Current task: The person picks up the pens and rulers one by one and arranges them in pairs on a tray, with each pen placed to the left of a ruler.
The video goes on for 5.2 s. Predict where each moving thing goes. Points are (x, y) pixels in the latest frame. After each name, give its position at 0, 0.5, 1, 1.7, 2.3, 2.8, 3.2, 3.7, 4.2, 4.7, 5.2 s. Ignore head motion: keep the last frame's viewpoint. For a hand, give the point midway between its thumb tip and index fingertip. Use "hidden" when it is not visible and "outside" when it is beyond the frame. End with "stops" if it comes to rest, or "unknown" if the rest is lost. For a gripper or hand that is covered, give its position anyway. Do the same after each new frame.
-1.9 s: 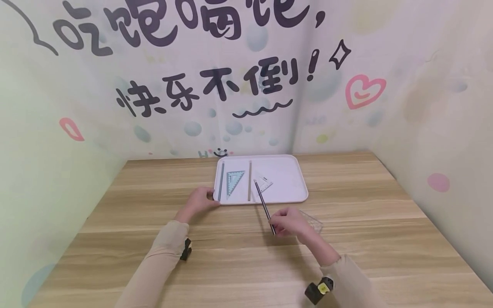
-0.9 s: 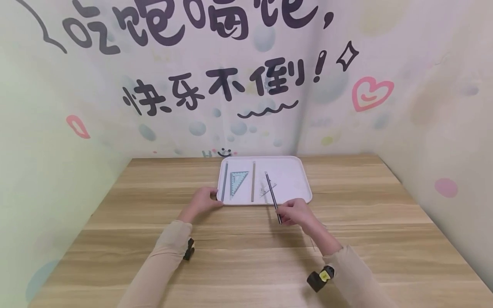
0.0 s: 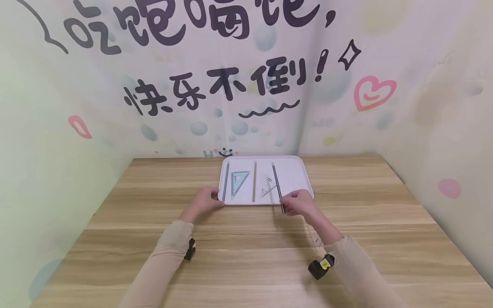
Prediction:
right hand: (281, 201) (282, 198) (285, 195) stops

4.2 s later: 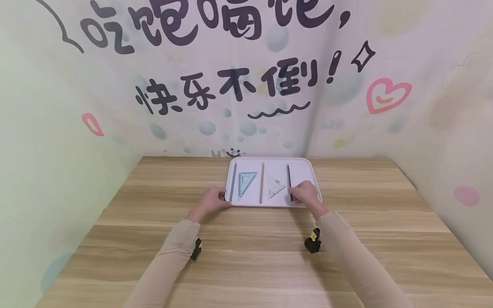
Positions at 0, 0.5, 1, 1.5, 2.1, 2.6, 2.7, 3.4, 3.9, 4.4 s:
right hand: (291, 193) (291, 195) (291, 195) (291, 195) (291, 192) (291, 187) (291, 187) (293, 189) (298, 188) (307, 192)

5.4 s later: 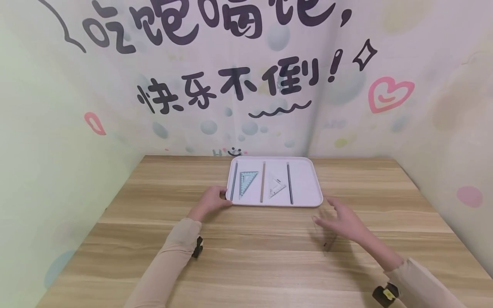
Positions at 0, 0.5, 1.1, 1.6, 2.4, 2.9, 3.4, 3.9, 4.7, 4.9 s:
right hand: (319, 208) (324, 215) (326, 223) (323, 234) (324, 237) (324, 233) (325, 232) (330, 228) stops

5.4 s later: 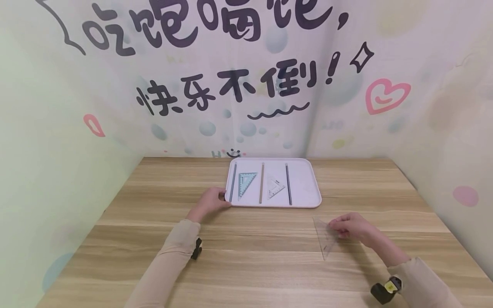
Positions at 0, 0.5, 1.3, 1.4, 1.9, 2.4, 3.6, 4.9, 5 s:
clear triangle ruler: (325, 236) (321, 228) (317, 217) (317, 215) (314, 204) (311, 193) (307, 187) (302, 183) (301, 183)
right hand: (328, 228) (326, 220) (323, 207) (323, 205) (320, 194) (318, 188) (313, 182) (307, 177) (306, 178)

